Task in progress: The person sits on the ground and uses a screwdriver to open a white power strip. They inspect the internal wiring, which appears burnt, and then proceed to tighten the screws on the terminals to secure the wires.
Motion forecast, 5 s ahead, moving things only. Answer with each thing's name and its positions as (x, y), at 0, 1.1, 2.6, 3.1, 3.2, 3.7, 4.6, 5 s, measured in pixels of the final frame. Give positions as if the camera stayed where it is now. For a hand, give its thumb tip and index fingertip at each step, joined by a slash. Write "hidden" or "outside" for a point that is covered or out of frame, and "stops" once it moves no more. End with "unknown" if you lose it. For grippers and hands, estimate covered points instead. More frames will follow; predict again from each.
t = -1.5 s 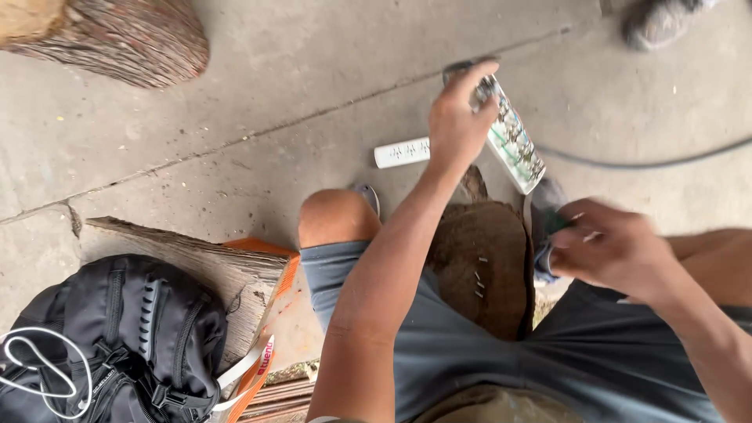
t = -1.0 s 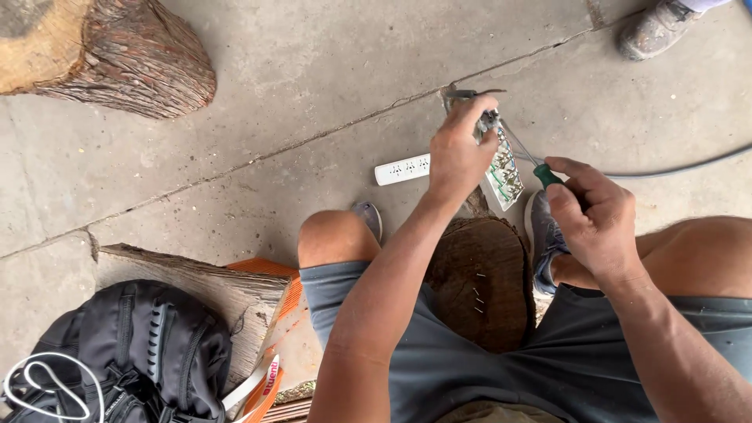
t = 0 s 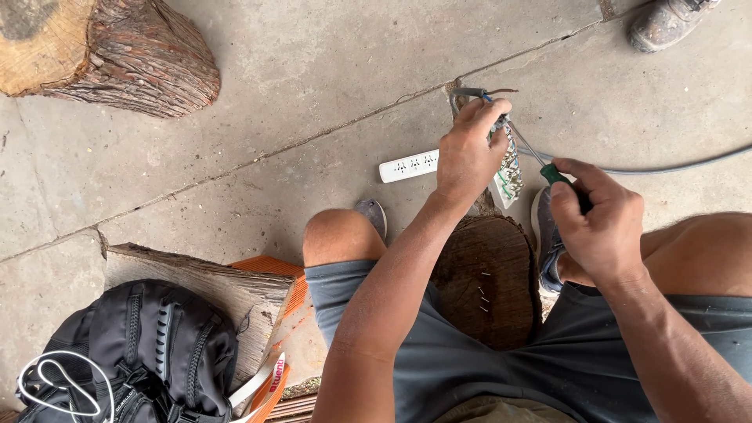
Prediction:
opened white power strip body: (506, 168) (490, 170) (487, 150) (487, 171) (488, 170) (495, 168) (491, 175) (491, 174)
green-handled screwdriver: (549, 172) (540, 177) (520, 169) (527, 176) (535, 173) (557, 157) (544, 164) (542, 164)
grey power cable: (646, 172) (632, 171) (621, 165) (618, 166) (626, 165) (651, 165) (635, 166) (637, 164)
left hand: (494, 134)/(508, 106) (493, 145)/(484, 97) (486, 154)/(486, 103) (486, 146)/(473, 96) (488, 144)/(471, 93) (479, 134)/(453, 85) (481, 142)/(464, 91) (484, 144)/(471, 94)
right hand: (563, 186)/(557, 163) (541, 187)/(532, 162) (525, 184)/(515, 161) (525, 191)/(516, 161) (535, 189)/(529, 158) (557, 171)/(556, 148) (545, 168)/(542, 152) (546, 168)/(541, 151)

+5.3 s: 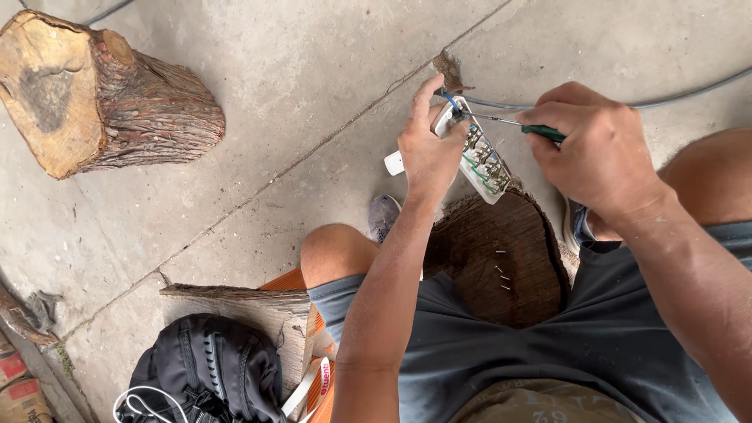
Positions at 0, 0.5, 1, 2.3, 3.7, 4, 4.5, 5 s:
green-handled screwdriver: (529, 128) (525, 128) (525, 119) (533, 115) (546, 107) (542, 115) (514, 139) (513, 132)
grey power cable: (646, 105) (634, 107) (654, 108) (661, 105) (685, 96) (639, 106) (625, 107) (625, 106)
left hand: (464, 126)/(441, 80) (468, 124)/(451, 78) (464, 123)/(438, 75) (464, 124)/(438, 77) (458, 126)/(434, 77) (459, 129)/(433, 71) (467, 134)/(446, 61) (469, 144)/(453, 71)
right hand: (541, 130)/(521, 117) (519, 127)/(542, 133) (518, 132)/(544, 106) (519, 135)/(553, 92) (555, 120)/(564, 96) (513, 130)/(515, 123) (488, 145)/(480, 135) (489, 143)/(487, 126)

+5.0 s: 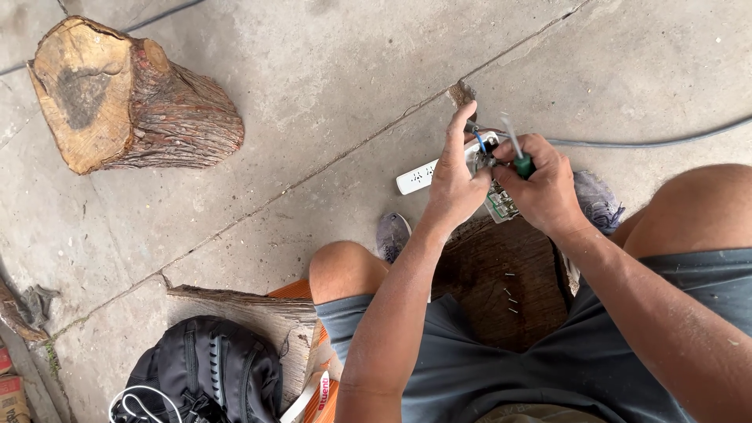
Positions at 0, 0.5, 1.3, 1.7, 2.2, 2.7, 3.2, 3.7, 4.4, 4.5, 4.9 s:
opened white power strip body: (496, 188) (478, 188) (489, 192) (491, 188) (493, 193) (498, 199) (509, 205) (515, 209) (514, 194) (515, 197) (516, 188)
green-handled screwdriver: (522, 161) (496, 161) (508, 156) (517, 145) (518, 147) (542, 131) (559, 145) (581, 149) (527, 161) (530, 161) (531, 138)
grey power cable: (629, 145) (712, 143) (640, 162) (633, 162) (626, 162) (636, 161) (683, 157) (728, 145) (688, 129) (687, 132) (685, 137)
left hand: (479, 169)/(469, 102) (458, 178)/(449, 149) (456, 169)/(464, 139) (467, 171)/(461, 170) (486, 178)/(473, 164) (502, 183)/(491, 175) (515, 189)/(505, 176) (518, 198)/(521, 178) (535, 205)/(524, 181) (536, 208)/(523, 179) (532, 196)/(515, 176)
right hand: (499, 170)/(498, 154) (491, 175)/(488, 160) (484, 176)/(487, 161) (488, 165)/(487, 154) (493, 163)/(484, 157) (513, 127)/(507, 150) (524, 166)/(537, 174) (551, 171)/(531, 160) (508, 178)/(494, 174) (510, 181)/(498, 180) (510, 173)/(506, 166)

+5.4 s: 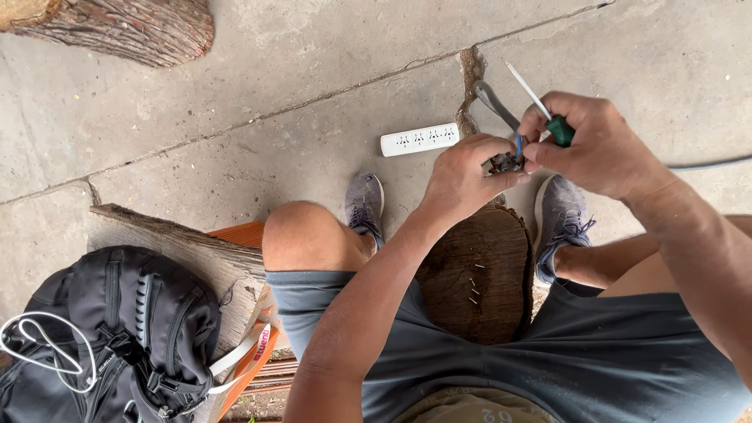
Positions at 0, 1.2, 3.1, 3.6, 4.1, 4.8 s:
opened white power strip body: (505, 166) (513, 183) hidden (472, 238) (472, 225) (469, 232)
green-handled screwdriver: (556, 125) (539, 155) hidden (557, 247) (522, 255) hidden
grey power cable: (699, 165) (671, 153) hidden (606, 206) (609, 199) (604, 186)
left hand: (528, 181)/(516, 152) (526, 187)/(508, 177) (528, 127)/(528, 122) (470, 193)/(457, 204) (460, 203)/(441, 180) (436, 199)/(432, 198)
right hand: (525, 151)/(522, 144) (536, 166)/(525, 161) unknown

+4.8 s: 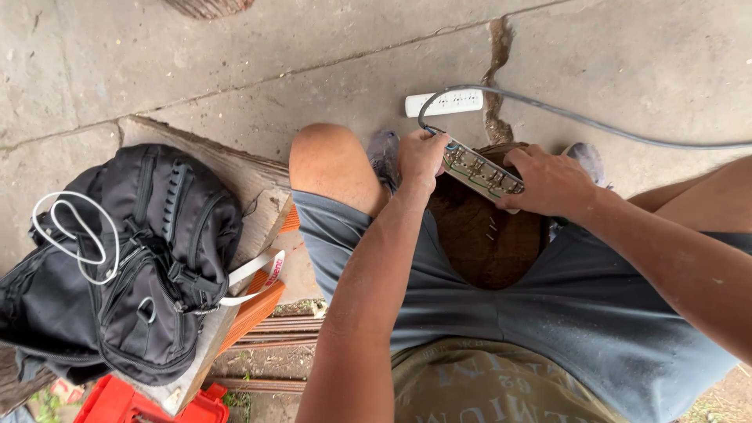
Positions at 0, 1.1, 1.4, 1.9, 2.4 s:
opened white power strip body: (478, 172) (473, 172) (472, 179) (473, 159) (470, 141)
green-handled screwdriver: hidden (544, 204) (544, 209) (537, 190) (534, 166)
grey power cable: (611, 128) (598, 127) (571, 125) (543, 68) (546, 33)
left hand: (450, 140)/(445, 142) (433, 283)/(432, 294) (605, 224)/(573, 218) (429, 117)/(428, 86) (413, 118)/(415, 95)
right hand: (494, 205)/(507, 163) (506, 196)/(508, 143) (497, 192)/(499, 142) (511, 182)/(512, 146) (520, 147)/(524, 135)

